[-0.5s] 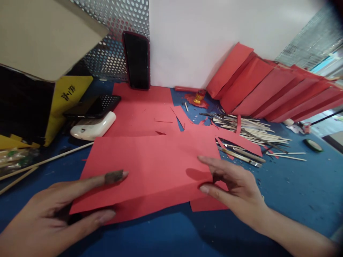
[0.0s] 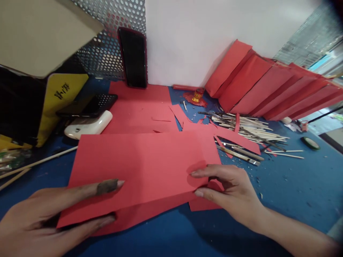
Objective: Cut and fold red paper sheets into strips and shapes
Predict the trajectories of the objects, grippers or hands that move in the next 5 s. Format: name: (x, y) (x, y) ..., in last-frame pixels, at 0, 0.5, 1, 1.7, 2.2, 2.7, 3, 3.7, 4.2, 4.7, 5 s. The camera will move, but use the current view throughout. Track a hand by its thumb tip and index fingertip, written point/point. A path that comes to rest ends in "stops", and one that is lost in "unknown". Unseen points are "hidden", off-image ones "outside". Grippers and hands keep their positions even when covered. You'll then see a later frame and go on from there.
folded red paper sheet: (140, 173) (141, 172) (156, 179) (151, 187) (155, 183) (160, 186) (182, 168) (178, 200) (199, 174) (202, 191) (202, 222)
folded red paper sheet: hidden hidden hidden hidden hidden outside (100, 232) (111, 250) outside stops
right hand: (193, 191)/(191, 178) (197, 187)/(193, 181) (204, 167)/(205, 163) (205, 177)/(202, 153) (202, 185)/(197, 156) (213, 168)/(202, 163) (229, 164)/(228, 157) (233, 204)/(227, 186) (229, 188)/(221, 175) (251, 194)/(234, 188) (244, 213)/(225, 194)

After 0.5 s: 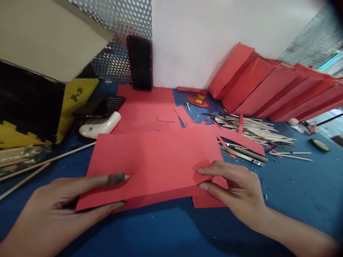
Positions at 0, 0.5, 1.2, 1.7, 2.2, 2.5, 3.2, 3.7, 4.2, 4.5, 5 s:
folded red paper sheet: (147, 168) (161, 174) (157, 181) (160, 179) (164, 181) (185, 165) (182, 193) (202, 171) (204, 184) (204, 214) (208, 235)
folded red paper sheet: hidden hidden hidden hidden (87, 250) (113, 216) (124, 228) (135, 240) stops
left hand: (118, 199)/(117, 178) (115, 205)/(130, 173) (119, 203)/(129, 189) (122, 202)/(123, 175) (121, 197)/(117, 180) (115, 186)/(116, 172) (138, 225)/(149, 185) (184, 172)/(186, 162) (220, 186)/(199, 166) (229, 193)/(197, 147) (213, 178)/(194, 176)
right hand: (200, 184)/(196, 176) (206, 164)/(208, 161) (208, 174)/(205, 151) (204, 181)/(200, 154) (215, 166)/(204, 161) (230, 162)/(229, 155) (233, 198)/(228, 180) (230, 184)/(223, 171) (251, 188)/(236, 185) (244, 206)/(227, 190) (228, 217)/(213, 196)

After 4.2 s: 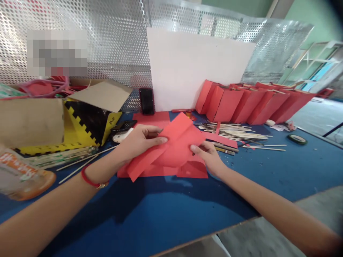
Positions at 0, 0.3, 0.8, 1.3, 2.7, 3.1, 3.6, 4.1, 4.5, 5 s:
folded red paper sheet: (169, 146) (172, 164) (174, 174) (175, 190) (179, 180) (178, 160) (174, 159) (175, 156) (173, 151) (175, 154)
left hand: (170, 141)/(168, 140) (176, 146)/(172, 136) (173, 144)/(170, 151) (184, 161)/(179, 165) (184, 168)/(176, 171) (173, 153)/(159, 158) (157, 147)/(145, 150) (157, 148)/(153, 144) (162, 148)/(157, 147) (161, 148)/(154, 149)
right hand: (189, 146)/(192, 153) (186, 154)/(187, 155) (182, 162)/(181, 160) (183, 150)/(186, 155) (191, 143)/(195, 148) (199, 134)/(200, 138) (198, 135)/(200, 138) (199, 135)/(200, 137) (198, 136)/(200, 136) (198, 139)/(203, 142)

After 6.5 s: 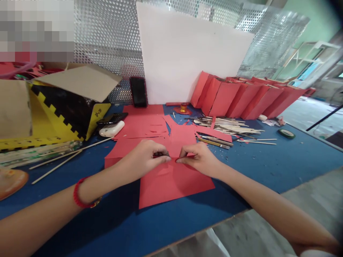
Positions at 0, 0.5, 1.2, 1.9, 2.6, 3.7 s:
folded red paper sheet: (173, 178) (174, 184) (176, 183) (170, 168) (150, 151) (161, 144)
left hand: (170, 157)/(166, 164) (171, 161)/(167, 169) (173, 159)/(167, 168) (165, 151)/(164, 156) (141, 132)/(139, 136) (147, 137)/(146, 133)
right hand: (176, 160)/(183, 163) (174, 164)/(175, 166) (178, 162)/(177, 164) (185, 154)/(185, 155) (190, 147)/(190, 146) (189, 135)/(192, 139)

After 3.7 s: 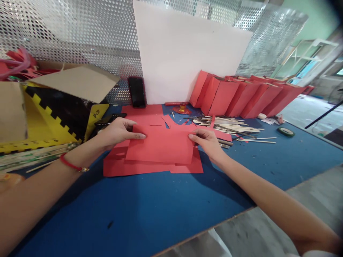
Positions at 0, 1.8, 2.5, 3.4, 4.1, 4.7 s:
folded red paper sheet: (161, 145) (171, 169) (167, 167) (174, 209) (182, 194) (173, 185)
right hand: (188, 135)/(192, 139) (180, 148)/(191, 158) (184, 155)/(186, 158) (188, 163)/(158, 159) (174, 158)/(166, 161) (174, 157)/(172, 159)

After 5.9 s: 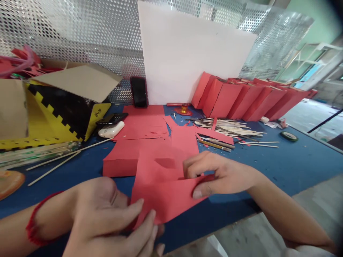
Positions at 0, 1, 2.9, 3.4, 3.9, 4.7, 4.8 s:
right hand: (192, 214)/(203, 196) (174, 196)/(182, 197) (186, 193)/(189, 194) (197, 184)/(203, 185) (201, 205)/(187, 202) (192, 223)/(174, 214) (194, 224)/(178, 215)

